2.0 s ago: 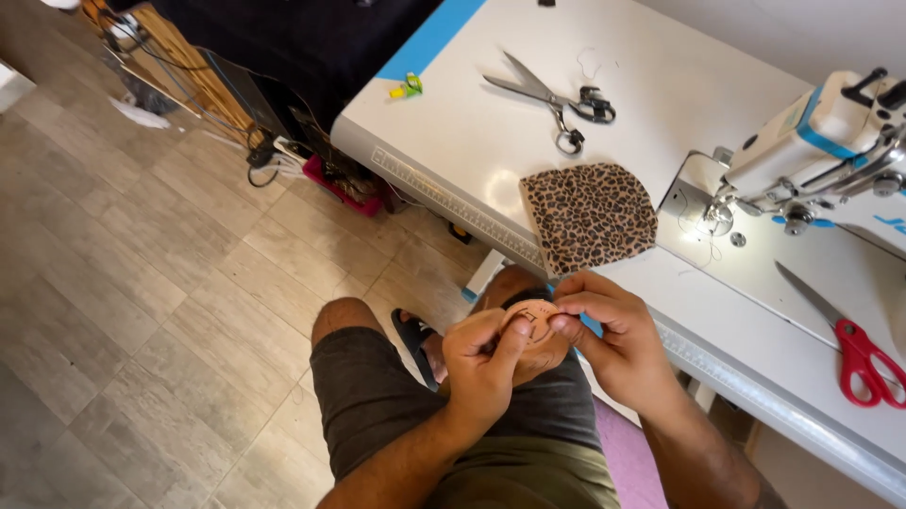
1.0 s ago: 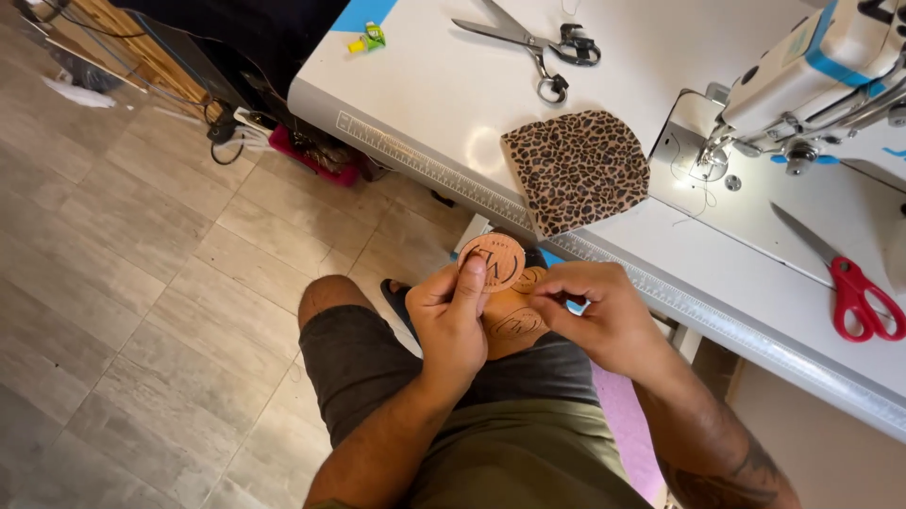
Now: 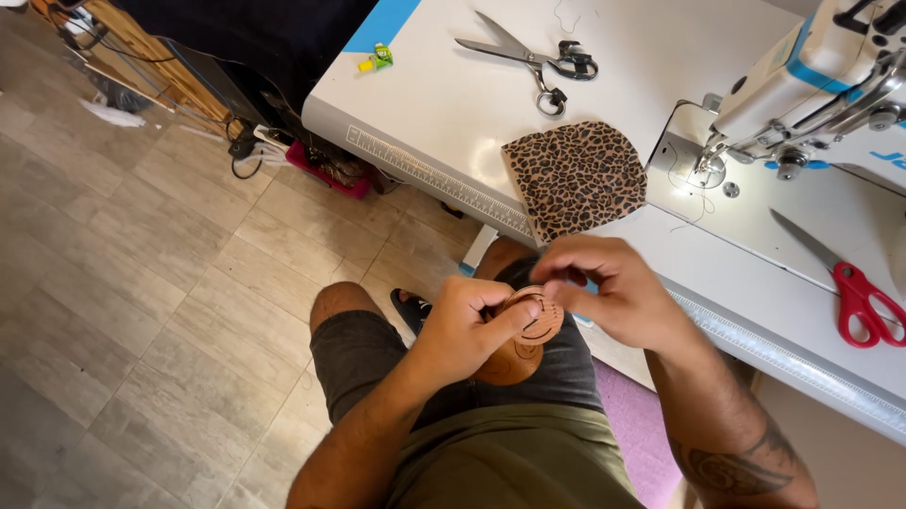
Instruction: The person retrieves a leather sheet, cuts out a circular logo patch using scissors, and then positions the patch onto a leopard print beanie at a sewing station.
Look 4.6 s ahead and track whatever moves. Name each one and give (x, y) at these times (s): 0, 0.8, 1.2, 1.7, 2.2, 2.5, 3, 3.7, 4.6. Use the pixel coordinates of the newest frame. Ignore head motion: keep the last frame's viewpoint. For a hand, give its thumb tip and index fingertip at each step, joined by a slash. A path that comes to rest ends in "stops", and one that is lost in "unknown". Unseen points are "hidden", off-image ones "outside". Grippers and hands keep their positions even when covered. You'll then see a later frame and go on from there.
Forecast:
round leather logo patch: (534, 315) (561, 312) (667, 248) (605, 190) (611, 196) (611, 189) stops
tan leather sheet: (507, 361) (518, 339) (455, 223) (573, 280) (552, 266) (561, 266) (527, 297) (443, 226) hidden
leopard print beanie: (575, 180) (575, 180) (572, 184) (591, 203) (602, 197) stops
left hand: (534, 304)/(507, 333) (541, 290)/(532, 301) (530, 241)/(540, 221) (576, 266)/(572, 239) (579, 271)/(575, 245) (577, 278)/(572, 246) (524, 287)/(510, 199) (428, 235)/(399, 223) unknown
right hand: (542, 274)/(536, 281) (580, 298)/(574, 305) (682, 260)/(682, 257) (619, 207)/(629, 192) (632, 202)/(630, 193) (662, 201)/(661, 198) (529, 319)/(523, 306) (486, 297)/(495, 269) (491, 274)/(489, 267)

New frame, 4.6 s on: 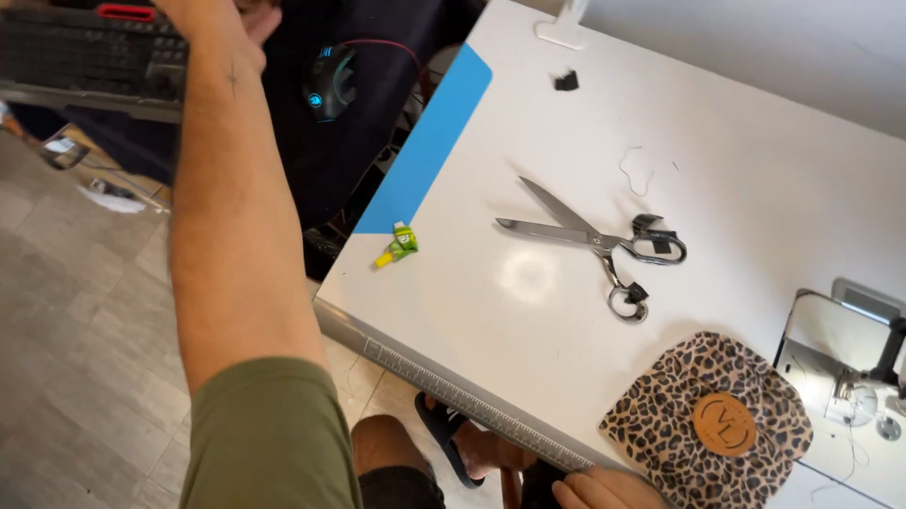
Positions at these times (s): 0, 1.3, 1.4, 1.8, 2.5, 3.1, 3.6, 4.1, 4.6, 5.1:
round leather logo patch: (723, 424) (723, 424) (723, 424) (723, 424) (723, 424) (723, 433) (740, 440) outside outside outside
green glue tube: (402, 242) outside outside outside outside outside outside outside outside outside
yellow glue cap: (382, 260) outside outside outside (611, 452) (561, 339) stops
right hand: (556, 504)/(551, 486) outside outside outside outside outside outside outside outside outside

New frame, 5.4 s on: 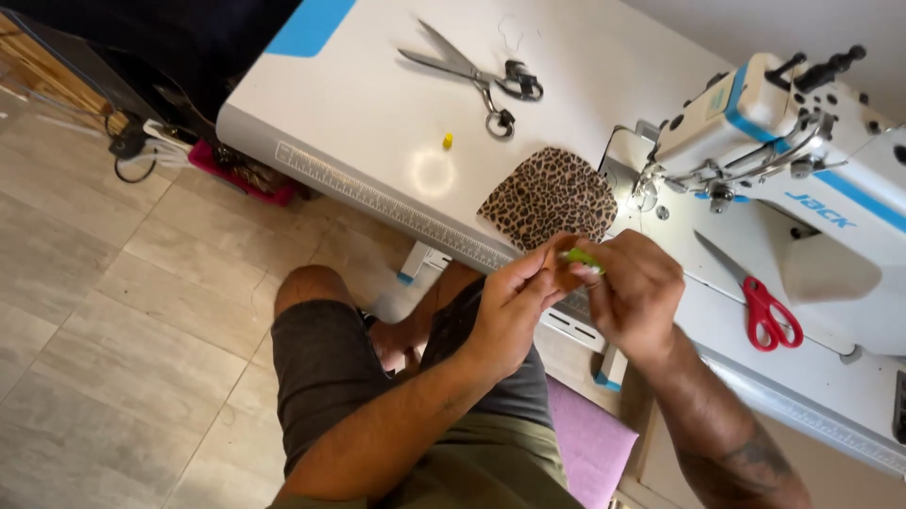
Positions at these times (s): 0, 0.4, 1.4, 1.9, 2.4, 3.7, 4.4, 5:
round leather logo patch: (566, 260) (562, 250) (575, 251) (561, 253) (401, 136) stops
green glue tube: (583, 259) (598, 235) (584, 271) (612, 234) (648, 251) (603, 267) (568, 264) (467, 149)
left hand: (549, 268)/(563, 227) (548, 261)/(563, 220) (555, 258)/(565, 216) (538, 262)/(548, 226) (393, 131)/(403, 100) (588, 267)/(598, 261) (552, 269)/(556, 266) (434, 170)/(442, 171)
right hand: (582, 249)/(581, 234) (583, 254)/(577, 244) (586, 271)/(587, 256) (603, 242)/(603, 230) (645, 252)/(632, 251) (589, 269)/(580, 265) (557, 265)/(545, 269) (571, 265)/(572, 245)

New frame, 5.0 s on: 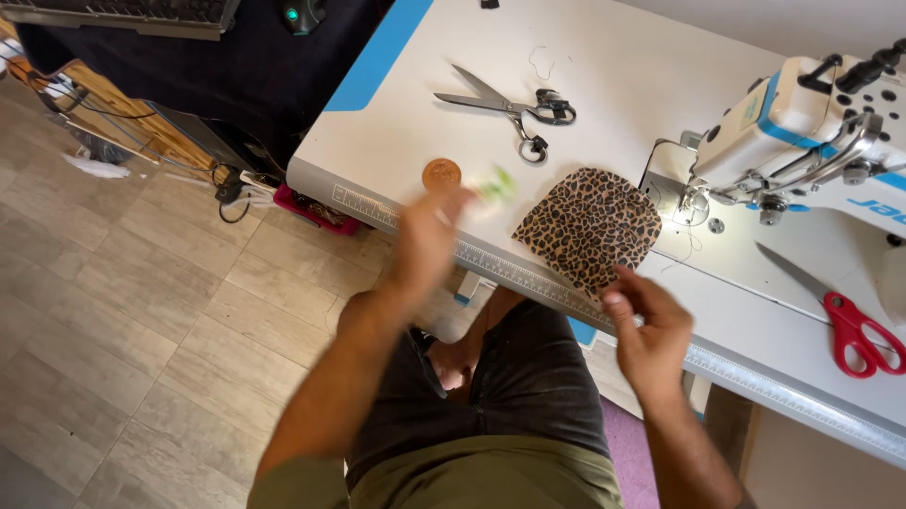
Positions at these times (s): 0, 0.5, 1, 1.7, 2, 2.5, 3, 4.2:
round leather logo patch: (442, 175) (442, 175) (442, 175) (449, 184) (469, 185) (556, 283) (564, 319) (580, 242)
leopard print beanie: (589, 228) (589, 228) (570, 247) stops
green glue tube: (495, 187) (437, 131) stops
left hand: (466, 208)/(473, 208) (434, 169)/(417, 147) (448, 208)/(437, 147) (441, 202)/(441, 202) (444, 178)/(443, 186) (524, 277)/(526, 283) (542, 309)/(543, 318) (557, 228)/(555, 235)
right hand: (609, 293)/(611, 273) (643, 274)/(651, 265) (575, 306)/(589, 245) (627, 277)/(645, 251) (630, 270)/(646, 252) (601, 302)/(602, 295) (585, 326)/(580, 321) (603, 246)/(598, 251)

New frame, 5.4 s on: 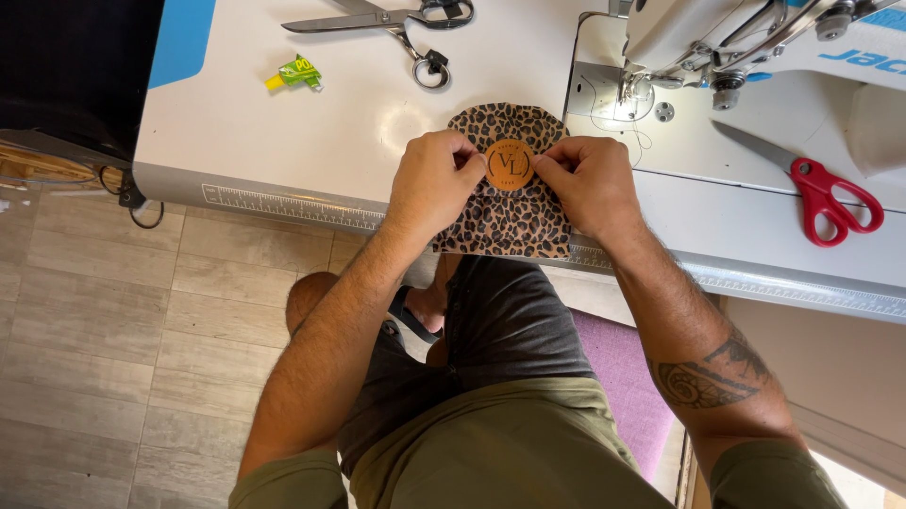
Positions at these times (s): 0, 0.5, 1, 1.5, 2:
left hand: (478, 158)/(479, 164) (479, 158)/(478, 163) (478, 159)/(477, 163) (478, 160)/(478, 165) (389, 152)/(397, 185)
right hand: (539, 158)/(537, 165) (537, 158)/(538, 164) (534, 160)/(537, 163) (531, 160)/(537, 165) (619, 182)/(613, 186)

